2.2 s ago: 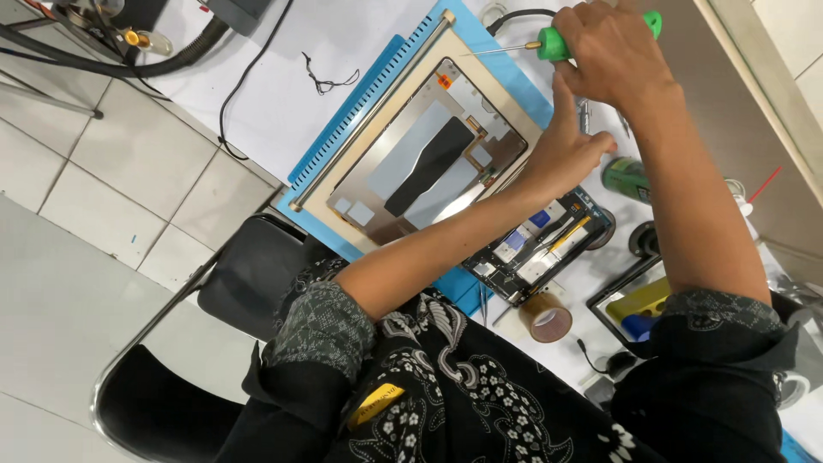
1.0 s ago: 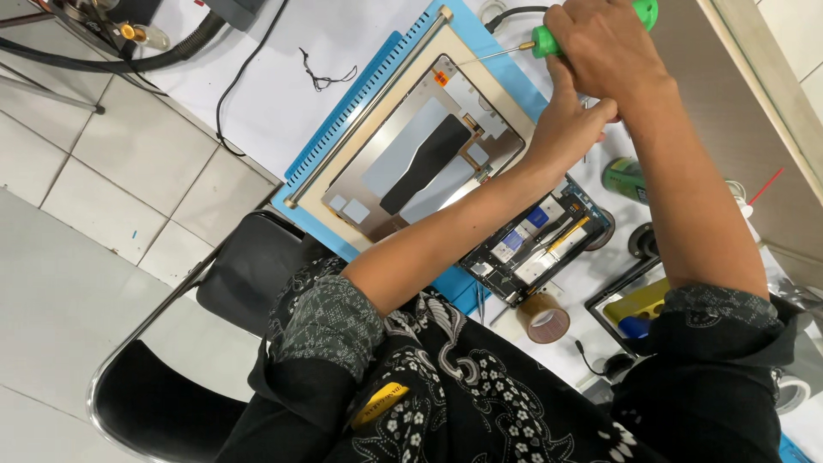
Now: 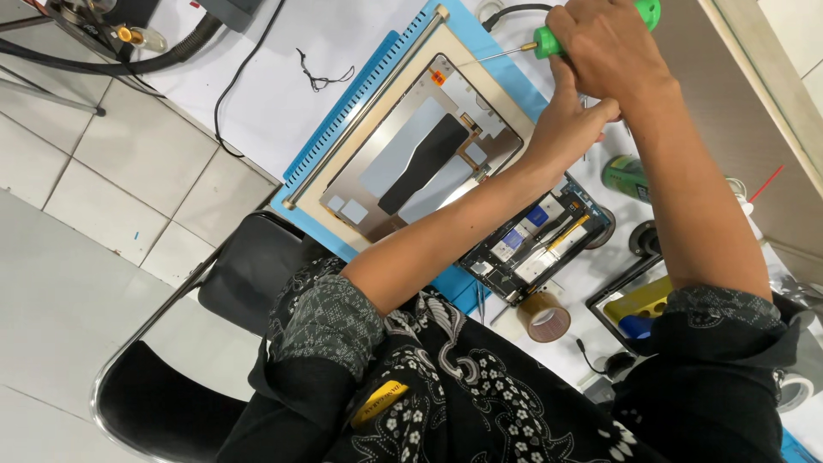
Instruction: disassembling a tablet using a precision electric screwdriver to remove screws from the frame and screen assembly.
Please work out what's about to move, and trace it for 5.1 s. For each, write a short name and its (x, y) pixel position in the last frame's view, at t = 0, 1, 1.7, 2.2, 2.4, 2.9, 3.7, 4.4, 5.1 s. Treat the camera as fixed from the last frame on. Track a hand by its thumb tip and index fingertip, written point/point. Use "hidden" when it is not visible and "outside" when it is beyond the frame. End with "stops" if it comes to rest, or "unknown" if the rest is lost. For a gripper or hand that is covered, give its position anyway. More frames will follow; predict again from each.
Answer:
green electric screwdriver: (583, 32) (593, 47) (612, 73) (624, 89) (630, 95) (636, 103) (638, 99) (574, 150) (560, 160)
left hand: (612, 109)/(560, 51) (624, 126)/(573, 66) (639, 158)/(597, 95) (651, 178)/(613, 117) (655, 184)/(622, 126) (658, 192)/(625, 130) (657, 187)/(631, 135) (573, 210)/(544, 142) (562, 217)/(535, 151)
right hand: (572, 53)/(573, 39) (576, 66)/(577, 49) (592, 91)/(597, 75) (607, 105)/(608, 94) (610, 108)/(612, 98) (612, 115)/(614, 101) (614, 115)/(618, 95) (550, 154)/(563, 130) (544, 163)/(551, 142)

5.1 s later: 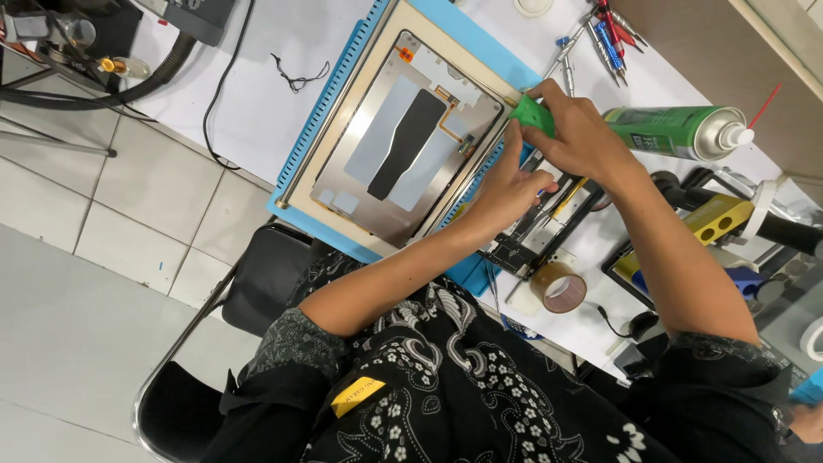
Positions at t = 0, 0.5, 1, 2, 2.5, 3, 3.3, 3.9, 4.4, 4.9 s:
green electric screwdriver: (539, 120) (542, 117) (519, 167) (479, 154) (559, 42) outside outside outside outside outside
left hand: (546, 174)/(513, 115) (549, 177)/(519, 117) (459, 93)/(455, 97) (278, 49)/(283, 75) (279, 97)/(273, 85) (558, 103)/(522, 45) (564, 60)/(509, 8) (572, 69)/(511, 18) (574, 69)/(514, 15) (562, 61)/(503, 11)
right hand: (525, 126)/(529, 103) (530, 128)/(535, 107) (502, 178)/(508, 146) (457, 166)/(475, 135) (542, 62)/(540, 34) (548, 17)/outside (529, 1)/outside (529, 13)/outside (531, 18)/outside (523, 11)/outside

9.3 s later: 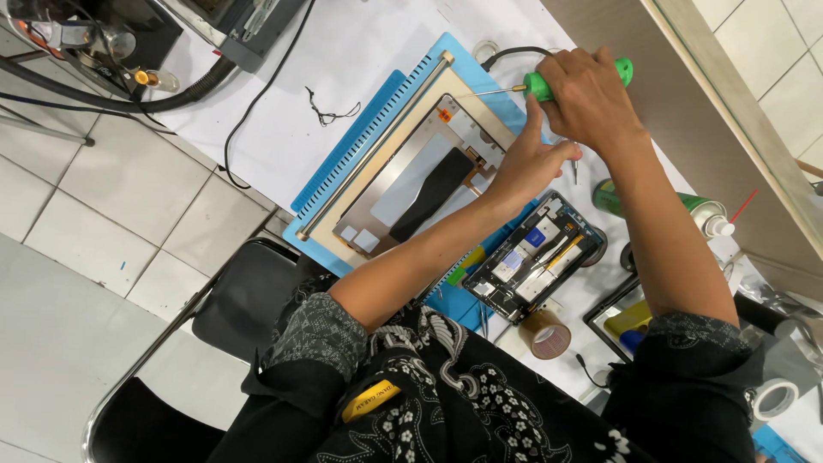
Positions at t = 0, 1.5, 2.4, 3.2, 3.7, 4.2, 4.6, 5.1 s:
green electric screwdriver: (567, 81) (372, 201) (330, 130) (353, 88) (356, 88) (356, 89) (342, 93) (322, 102)
left hand: (577, 149)/(526, 96) (380, 104)/(348, 141) (348, 119)/(349, 131) (334, 104)/(358, 81) (337, 106)/(360, 80) (335, 106)/(358, 81) (326, 107)/(352, 83) (298, 104)/(332, 93)
right hand: (544, 96)/(553, 83) (385, 179)/(385, 163) (355, 120)/(355, 121) (361, 66)/(365, 80) (363, 67)/(367, 81) (363, 70)/(368, 83) (360, 76)/(359, 90) (334, 90)/(337, 99)

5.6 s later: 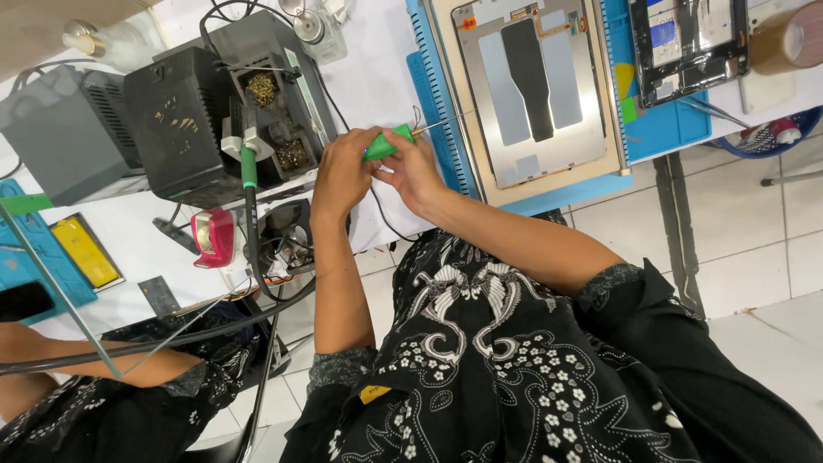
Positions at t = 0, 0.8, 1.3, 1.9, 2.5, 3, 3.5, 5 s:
green electric screwdriver: (387, 144) (386, 140) (386, 135) (384, 131) (382, 121) (382, 115) (379, 107) (378, 98)
left hand: (377, 161)/(384, 131) (378, 157)/(383, 128) (378, 155)/(383, 124) (376, 151)/(382, 119) (378, 143)/(378, 110) (377, 138)/(376, 104) (373, 130)/(373, 97) (373, 122)/(373, 88)
right hand: (384, 128)/(390, 130) (384, 125)/(390, 127) (382, 121)/(391, 124) (379, 114)/(389, 119) (376, 105)/(388, 109) (374, 99)/(385, 104) (370, 90)/(381, 96) (369, 83)/(380, 87)

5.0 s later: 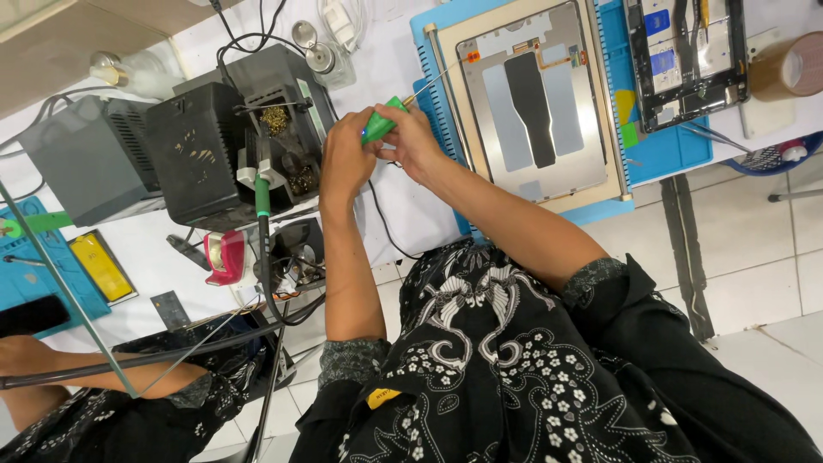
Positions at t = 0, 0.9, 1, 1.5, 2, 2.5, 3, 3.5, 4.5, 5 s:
green electric screwdriver: (383, 120) (382, 117) (382, 117) (381, 117) (481, 205) (568, 215) (573, 220) (578, 207) stops
left hand: (378, 143)/(378, 111) (378, 140)/(378, 110) (376, 139)/(377, 109) (379, 141)/(375, 111) (432, 61)/(436, 54) (445, 47)/(445, 56) (431, 51)/(439, 62) (415, 74)/(413, 82) (445, 55)/(416, 20) (446, 63)/(446, 55)
right hand: (375, 106)/(385, 109) (374, 103)/(385, 106) (374, 103)/(385, 106) (371, 103)/(382, 107) (463, 173)/(465, 174) (563, 177)/(549, 183) (566, 184)/(553, 190) (571, 172)/(555, 180) stops

